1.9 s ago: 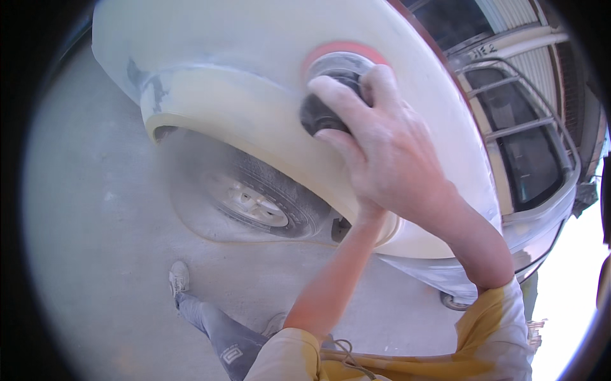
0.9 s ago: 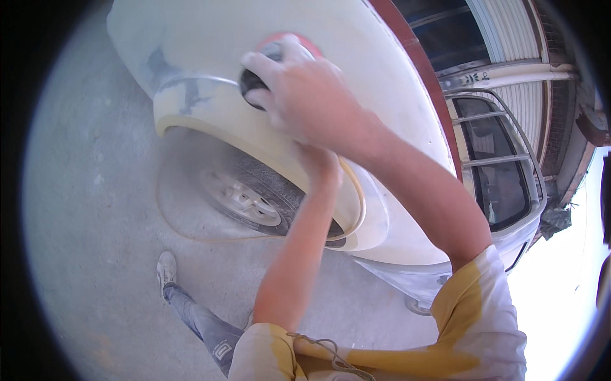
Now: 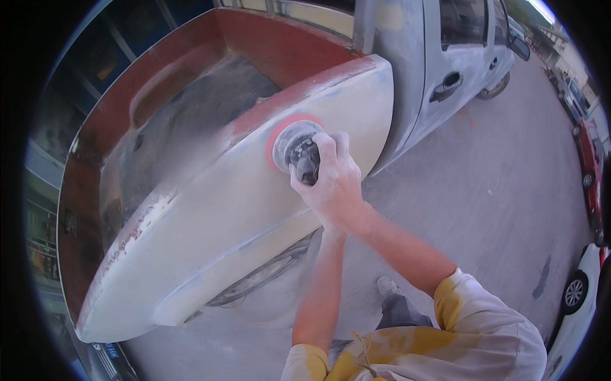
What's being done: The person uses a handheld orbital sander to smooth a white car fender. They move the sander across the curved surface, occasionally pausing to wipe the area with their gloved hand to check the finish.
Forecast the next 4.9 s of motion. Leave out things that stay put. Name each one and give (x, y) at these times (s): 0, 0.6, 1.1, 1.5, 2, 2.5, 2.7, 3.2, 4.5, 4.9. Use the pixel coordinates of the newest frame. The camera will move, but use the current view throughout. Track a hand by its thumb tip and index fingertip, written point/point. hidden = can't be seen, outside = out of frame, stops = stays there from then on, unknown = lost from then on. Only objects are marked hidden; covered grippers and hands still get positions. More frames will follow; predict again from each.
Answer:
orbital sander with red pad: (299, 150) (303, 120) (370, 150) (289, 155) (357, 98) (268, 164) (290, 126) (225, 226) (291, 177) (291, 173)
left hand: (345, 177)/(330, 170) (346, 169)/(339, 164) (375, 180)/(358, 166) (326, 175)/(322, 168) (373, 140)/(358, 125) (290, 151)/(281, 140) (325, 144)/(317, 133) (286, 191)/(286, 172) (335, 172)/(333, 166) (333, 167)/(329, 164)
right hand: (302, 166)/(322, 136) (316, 136)/(338, 108) (371, 151)/(391, 139) (302, 175)/(318, 142) (355, 116)/(377, 94) (321, 149)/(337, 125) (337, 141)/(354, 120) (237, 217)/(231, 212) (303, 201)/(306, 198) (305, 199)/(309, 194)

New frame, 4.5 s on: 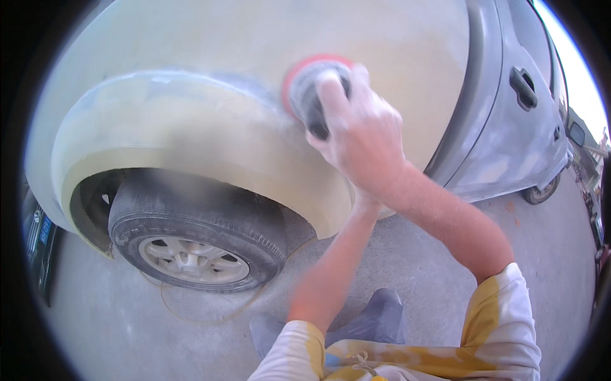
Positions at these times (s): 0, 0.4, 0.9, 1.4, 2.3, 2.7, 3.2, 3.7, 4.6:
orbital sander with red pad: (318, 95) (321, 95) outside outside (447, 37) (434, 127) (445, 79) (449, 57) (443, 22)
left hand: (382, 149)/(381, 144) (379, 147)/(375, 147) (421, 28)/(413, 37) (422, 41)/(411, 43) (475, 86)/(454, 97) (450, 166)/(419, 163) (471, 126)/(430, 124) (474, 101)/(434, 108) (465, 55)/(449, 76)
right hand: (317, 127)/(329, 91) (324, 123)/(336, 89) outside outside (449, 39)/(468, 39) (443, 125)/(453, 123) (459, 79)/(457, 77) (461, 58)/(455, 60) (446, 11)/(465, 16)

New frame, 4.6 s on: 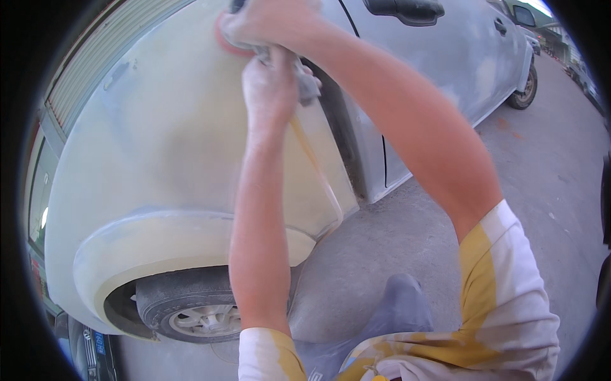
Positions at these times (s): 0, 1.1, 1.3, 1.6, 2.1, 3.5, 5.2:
orbital sander with red pad: (241, 29) (299, 79) (337, 157) (330, 152) (346, 182) (132, 133) (207, 56)
left hand: (279, 40)/(295, 66) (339, 122)/(321, 131) (361, 198)/(338, 194) (359, 190)/(334, 189) (371, 210)/(345, 213) (201, 133)/(203, 129) (268, 92)/(261, 91)
right hand: (234, 16)/outside (295, 80)/(328, 62) (335, 165)/(358, 152) (331, 154)/(350, 143) (349, 177)/(361, 174) (135, 136)/(139, 105) (199, 69)/(230, 35)

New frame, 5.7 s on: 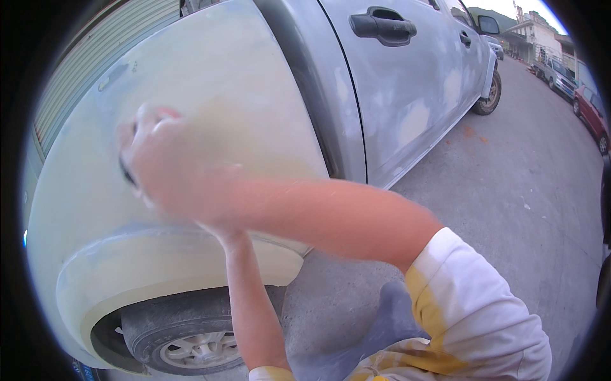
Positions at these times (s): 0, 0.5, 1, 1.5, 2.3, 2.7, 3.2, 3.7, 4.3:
orbital sander with red pad: (138, 152) (189, 109) (258, 84) (154, 171) (153, 200) (289, 211) (171, 196) (293, 212) (217, 183)
left hand: (214, 175)/(204, 167) (259, 149)/(239, 137) (320, 121)/(299, 122) (213, 187)/(216, 181) (190, 212)/(219, 199) (317, 225)/(317, 221) (215, 204)/(231, 194) (320, 227)/(313, 223) (265, 203)/(260, 198)
right hand: (147, 182)/(148, 136) (189, 134)/(209, 91) (257, 80)/(288, 59) (156, 191)/(157, 147) (154, 229)/(142, 199) (294, 239)/(283, 212) (183, 219)/(169, 193) (300, 236)/(291, 210) (223, 209)/(219, 175)

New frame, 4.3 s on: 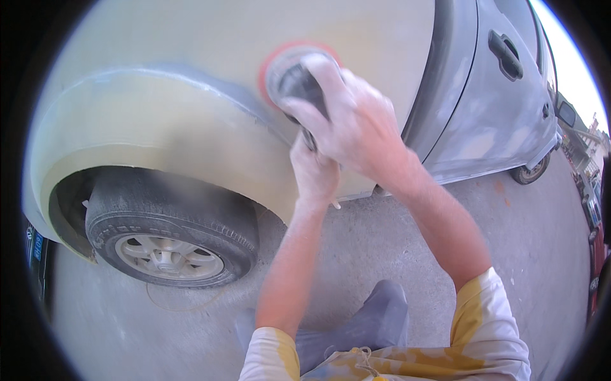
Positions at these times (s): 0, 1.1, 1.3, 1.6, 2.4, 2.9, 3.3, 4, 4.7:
orbital sander with red pad: (300, 84) (349, 114) (345, 132) (325, 22) (345, 57) (398, 16) outside outside (386, 113)
left hand: (334, 131)/(324, 125) (376, 165)/(334, 132) (369, 172)/(330, 140) (370, 93)/(358, 73) (378, 112)/(359, 100) (433, 67)/(410, 75) (353, 49)/(351, 57) outside/(365, 19) (397, 168)/(383, 145)
right hand: (298, 109)/(316, 74) (341, 131)/(372, 106) (335, 142)/(366, 117) (327, 42)/(362, 14) (341, 83)/(377, 51) (401, 16)/(434, 6) outside outside (381, 126)/(412, 111)

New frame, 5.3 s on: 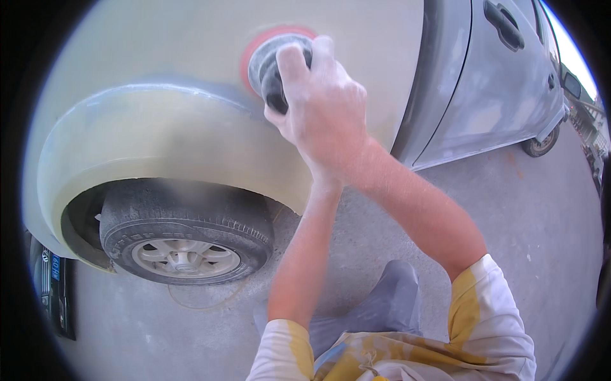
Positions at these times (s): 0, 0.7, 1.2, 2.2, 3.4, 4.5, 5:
orbital sander with red pad: (279, 71) (241, 67) (332, 120) (240, 40) (349, 99) (338, 16) (389, 113)
left hand: (342, 115)/(309, 98) (321, 102)/(287, 87) (365, 154)/(336, 136) (344, 80)/(307, 62) (383, 150)/(336, 115) (391, 87)/(375, 68) (399, 157)/(385, 131)
right hand: (279, 101)/(291, 64) (242, 93)/(246, 47) (323, 138)/(347, 113) (244, 54)/(250, 15) (339, 113)/(371, 92) (330, 30)/(375, 6) (382, 118)/(413, 111)

